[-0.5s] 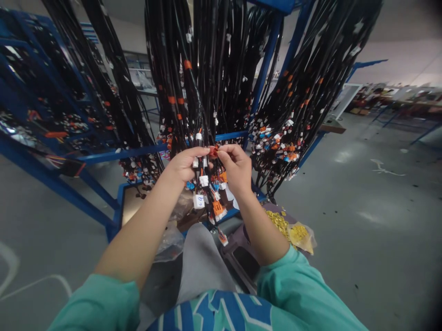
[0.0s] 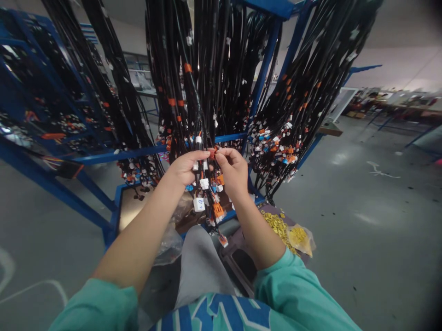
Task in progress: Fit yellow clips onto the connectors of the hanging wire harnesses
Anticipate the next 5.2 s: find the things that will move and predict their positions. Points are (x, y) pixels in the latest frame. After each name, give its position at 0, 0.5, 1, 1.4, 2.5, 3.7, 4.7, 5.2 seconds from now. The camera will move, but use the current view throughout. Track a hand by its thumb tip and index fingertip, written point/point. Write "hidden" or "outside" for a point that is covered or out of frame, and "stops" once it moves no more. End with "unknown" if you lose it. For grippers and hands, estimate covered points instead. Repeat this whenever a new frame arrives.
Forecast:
black wire harness with colored connectors: (204, 168) (205, 168) (206, 168) (208, 170) (203, 182) (206, 181) (212, 178) (208, 180)
left hand: (210, 155)/(213, 151) (212, 154)/(213, 151) (214, 156)/(214, 154) (208, 152)/(219, 152) (210, 181)/(215, 174) (216, 184)/(217, 180) (221, 177)/(221, 177) (217, 179)/(217, 179)
right hand: (217, 154)/(217, 155) (216, 153)/(219, 154) (212, 153)/(220, 155) (220, 153)/(225, 155) (225, 195)/(222, 189) (240, 184)/(238, 177) (291, 237)/(295, 237) (294, 237)/(298, 237)

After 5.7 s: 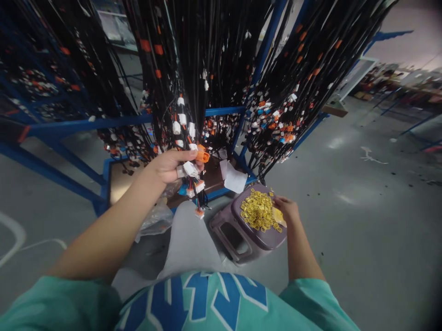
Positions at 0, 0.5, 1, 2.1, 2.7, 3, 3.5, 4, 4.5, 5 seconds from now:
black wire harness with colored connectors: (189, 153) (189, 154) (187, 154) (189, 155) (187, 157) (187, 158) (189, 158) (188, 158) (189, 157) (198, 156)
left hand: (200, 154)/(200, 153) (200, 156)/(203, 153) (201, 158)/(200, 155) (201, 159)/(207, 155) (176, 164)/(209, 145) (174, 164)/(206, 145) (183, 163)/(212, 144) (183, 163)/(211, 145) (189, 161)/(210, 143) (209, 153)/(210, 145)

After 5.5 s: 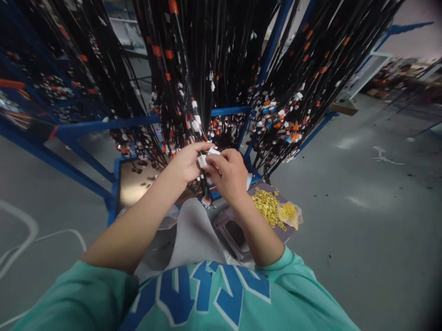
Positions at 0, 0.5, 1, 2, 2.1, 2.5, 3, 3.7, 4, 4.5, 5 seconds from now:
black wire harness with colored connectors: (202, 152) (200, 151) (200, 151) (197, 148) (197, 146) (196, 147) (194, 149) (189, 149) stops
small yellow clip: hidden hidden hidden hidden hidden hidden hidden hidden (238, 187) (226, 186) (218, 171)
left hand: (213, 147)/(211, 146) (213, 145)/(209, 147) (207, 152)/(207, 148) (201, 145)/(208, 141) (202, 145)/(205, 142) (199, 143)/(208, 140) (199, 146)/(205, 145) stops
right hand: (207, 162)/(206, 159) (202, 162)/(203, 157) (210, 152)/(210, 157) unknown

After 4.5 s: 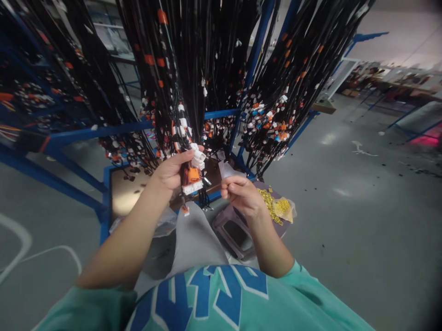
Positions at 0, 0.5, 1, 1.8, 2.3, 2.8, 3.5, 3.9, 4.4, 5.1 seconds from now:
black wire harness with colored connectors: (189, 155) (191, 156) (192, 154) (191, 154) (191, 154) (193, 155) (198, 153) (200, 154) (196, 155) (195, 157)
small yellow clip: (227, 186) (219, 172) (210, 160) (204, 158) (203, 160) hidden hidden hidden hidden hidden
left hand: (198, 151)/(199, 147) (198, 152)/(201, 148) (202, 153)/(202, 149) (202, 153)/(200, 150) (201, 157)/(200, 152) (205, 158)/(206, 154) (199, 154)/(215, 150) (200, 156)/(215, 149) (194, 169)/(209, 145) (194, 164)/(203, 155)
right hand: (230, 186)/(225, 183) (219, 173)/(218, 169) (212, 160)/(208, 159) (207, 156)/(205, 161) (204, 160)/(202, 154) (207, 156)/(207, 159) (229, 155)/(226, 156) (216, 175)/(210, 168) (214, 176)/(211, 174) (211, 182)/(208, 177)

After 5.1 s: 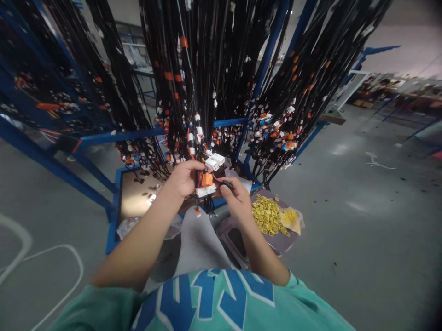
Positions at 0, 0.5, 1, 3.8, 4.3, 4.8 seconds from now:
left hand: (204, 168)/(212, 160) (201, 165)/(214, 159) (195, 163)/(211, 151) (216, 173)/(215, 151) (210, 173)/(213, 158) (208, 175)/(212, 157)
right hand: (220, 185)/(217, 181) (237, 179)/(221, 176) (212, 190)/(215, 183) (283, 217)/(287, 216) (282, 217)/(285, 216) (285, 201)/(283, 203)

